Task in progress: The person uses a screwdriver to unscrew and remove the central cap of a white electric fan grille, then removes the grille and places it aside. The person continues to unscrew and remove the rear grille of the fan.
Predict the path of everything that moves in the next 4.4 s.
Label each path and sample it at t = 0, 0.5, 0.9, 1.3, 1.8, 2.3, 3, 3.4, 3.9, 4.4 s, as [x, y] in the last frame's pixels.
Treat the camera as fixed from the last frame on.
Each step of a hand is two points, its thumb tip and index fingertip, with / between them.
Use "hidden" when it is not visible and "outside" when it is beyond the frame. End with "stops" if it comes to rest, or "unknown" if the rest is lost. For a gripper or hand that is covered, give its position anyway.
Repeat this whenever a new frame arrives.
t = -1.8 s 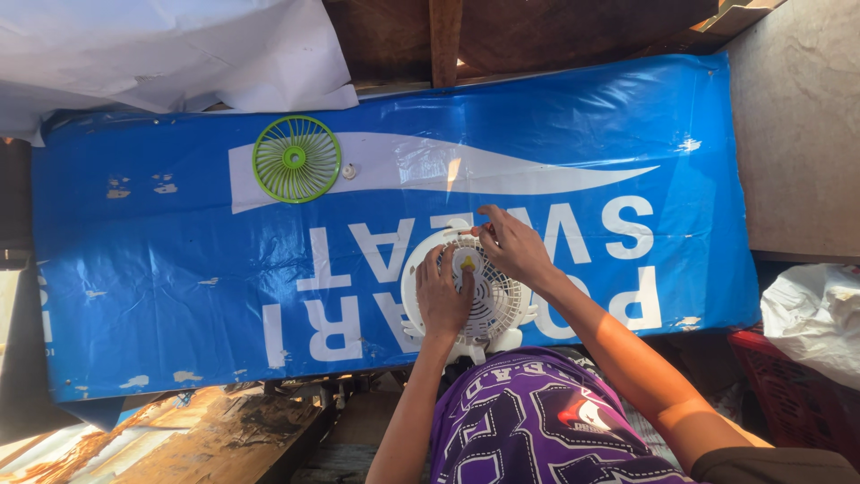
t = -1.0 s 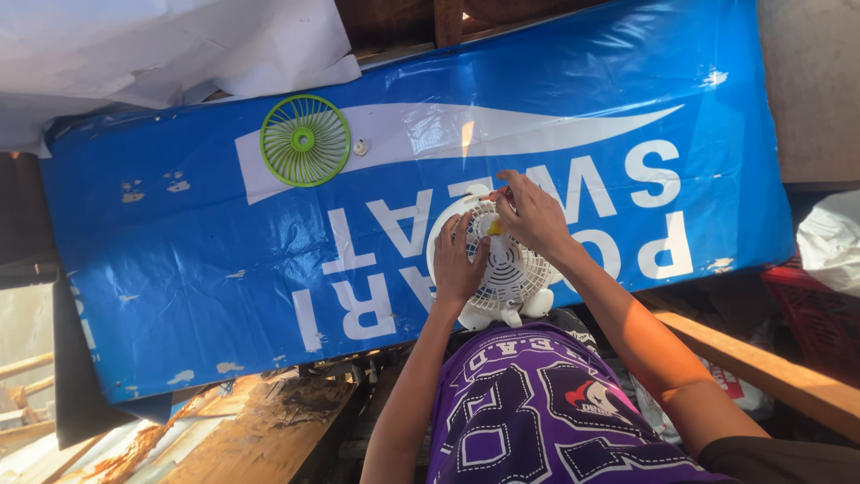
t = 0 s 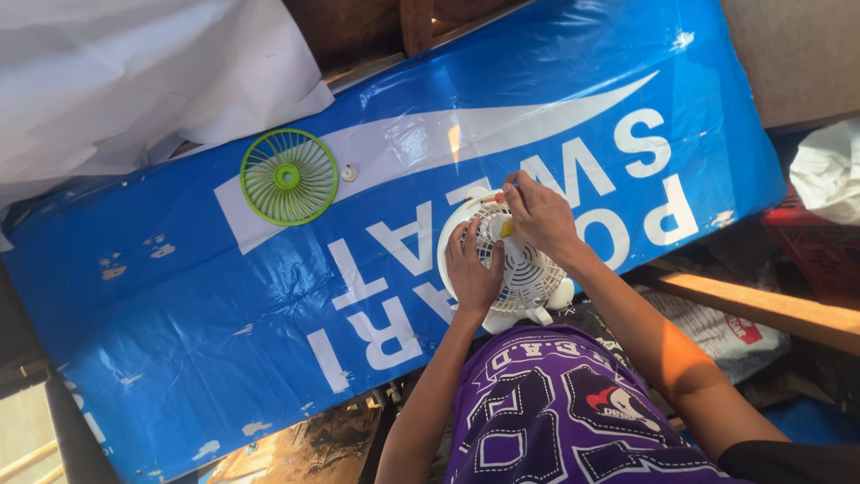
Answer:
white electric fan: [504, 259] [506, 259] [510, 267] [519, 264] [523, 254] [523, 251] [521, 250] [522, 251] [521, 252] [516, 257]
left hand: [500, 243]/[477, 220] [501, 244]/[477, 220] [496, 239]/[476, 215] [508, 218]/[513, 190] [494, 194]/[493, 177] [490, 198]/[491, 176] [495, 201]/[497, 180] [494, 202]/[494, 181] [487, 206]/[489, 179] [501, 206]/[489, 188]
right hand: [508, 189]/[510, 189] [500, 195]/[501, 175] [496, 202]/[501, 185] [497, 212]/[499, 186] [498, 229]/[502, 203] [498, 229]/[503, 203] [498, 229]/[503, 203] [498, 229]/[503, 203] [499, 229]/[503, 203] [490, 214]/[496, 190]

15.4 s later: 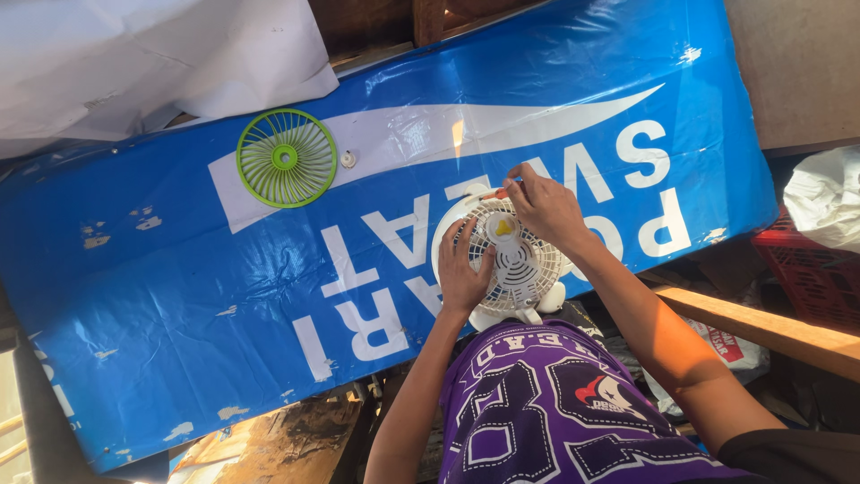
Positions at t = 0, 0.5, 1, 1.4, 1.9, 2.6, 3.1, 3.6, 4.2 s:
orange-handled screwdriver: [501, 194] [501, 191] [498, 193] [499, 193] [500, 193] [503, 191] [499, 193] [501, 192] [552, 166]
left hand: [494, 249]/[473, 220] [494, 248]/[474, 219] [493, 248]/[473, 219] [492, 248]/[472, 219] [492, 248]/[472, 219] [492, 247]/[472, 220] [492, 247]/[472, 220] [493, 247]/[471, 219] [470, 198]/[458, 186]
right hand: [510, 185]/[514, 179] [507, 188]/[504, 167] [506, 184]/[509, 177] [506, 186]/[510, 177] [509, 186]/[509, 169] [507, 192]/[507, 168] [506, 186]/[508, 176] [508, 192]/[506, 170] [556, 181]/[561, 163]

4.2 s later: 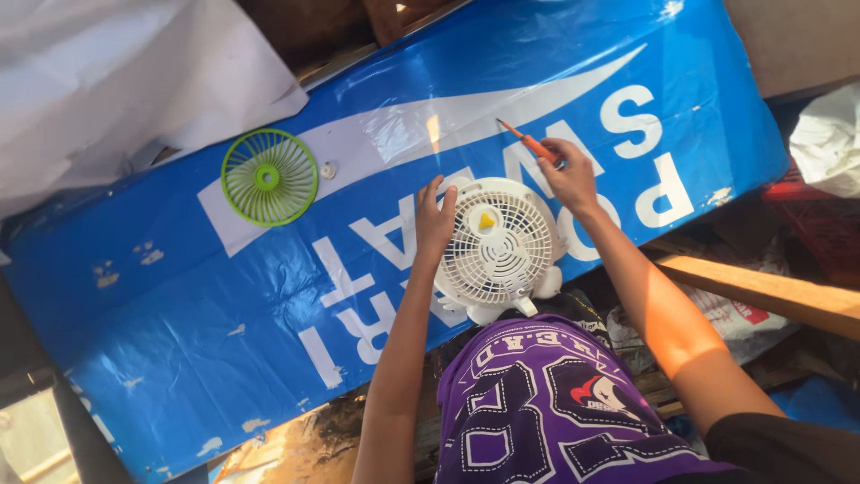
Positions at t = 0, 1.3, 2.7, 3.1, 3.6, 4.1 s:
white electric fan: [497, 245] [471, 241] [449, 260] [447, 263] [450, 254] [452, 254]
orange-handled screwdriver: [532, 145] [509, 146] stops
left hand: [452, 189]/[441, 177] [392, 184]/[417, 173] [363, 246]/[385, 227] [360, 238]/[383, 217] stops
right hand: [539, 160]/[543, 141] [445, 295]/[442, 229] [380, 274]/[375, 236] [432, 338]/[407, 283] [409, 314]/[406, 259] [374, 273]/[370, 224]

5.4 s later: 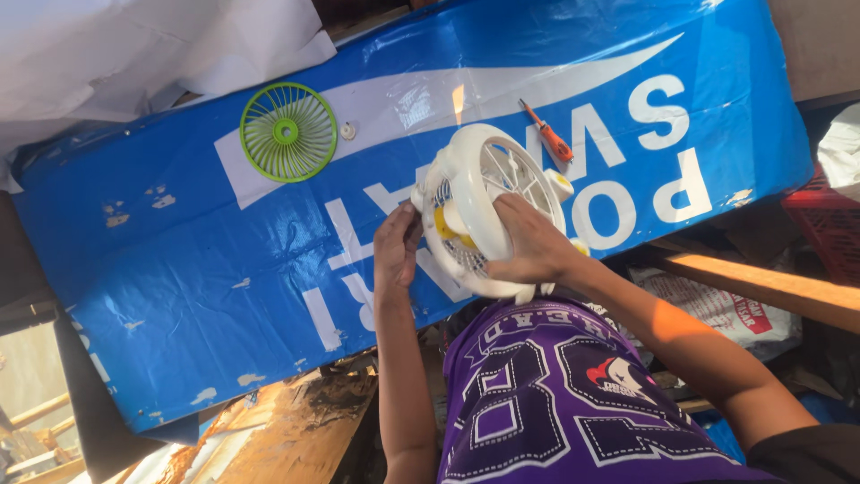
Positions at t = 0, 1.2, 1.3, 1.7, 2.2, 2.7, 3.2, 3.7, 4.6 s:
white electric fan: [493, 212] [486, 217] [485, 216] [473, 227] [481, 238] stops
small metal screws: hidden hidden hidden hidden hidden [565, 196] [594, 178] [558, 183] hidden
left hand: [408, 210]/[419, 199] [420, 199]/[411, 181] [416, 205]/[407, 186] [368, 224]/[354, 214] [459, 231]/[447, 208] [455, 219]/[444, 195] [462, 236]/[433, 206] [501, 238]/[479, 205] [390, 161]/[388, 160]
right hand: [492, 270]/[486, 214] [472, 294]/[469, 248] [467, 295]/[467, 250] [457, 303]/[448, 261] [500, 176]/[450, 195] [593, 126]/[506, 132] [633, 99]/[529, 98] [590, 111]/[497, 118] [497, 169]/[458, 183]

